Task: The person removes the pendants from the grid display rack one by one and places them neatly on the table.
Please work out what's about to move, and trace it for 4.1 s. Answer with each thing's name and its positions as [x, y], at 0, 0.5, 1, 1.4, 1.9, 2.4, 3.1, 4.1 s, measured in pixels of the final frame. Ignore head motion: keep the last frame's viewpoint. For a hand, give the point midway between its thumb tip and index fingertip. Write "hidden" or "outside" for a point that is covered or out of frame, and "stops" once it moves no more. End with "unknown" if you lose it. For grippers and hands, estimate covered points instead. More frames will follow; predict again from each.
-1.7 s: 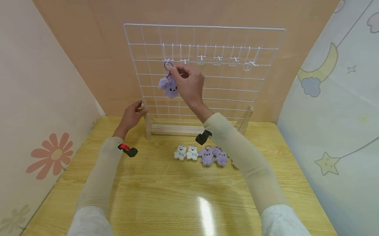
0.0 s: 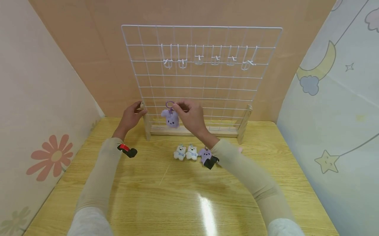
purple plush bunny keychain: [171, 119] [171, 127] [168, 138] [167, 144] [166, 152] stops
right hand: [175, 106] [175, 116] [171, 127] [169, 135] [167, 143] [167, 147] [167, 144] [170, 144]

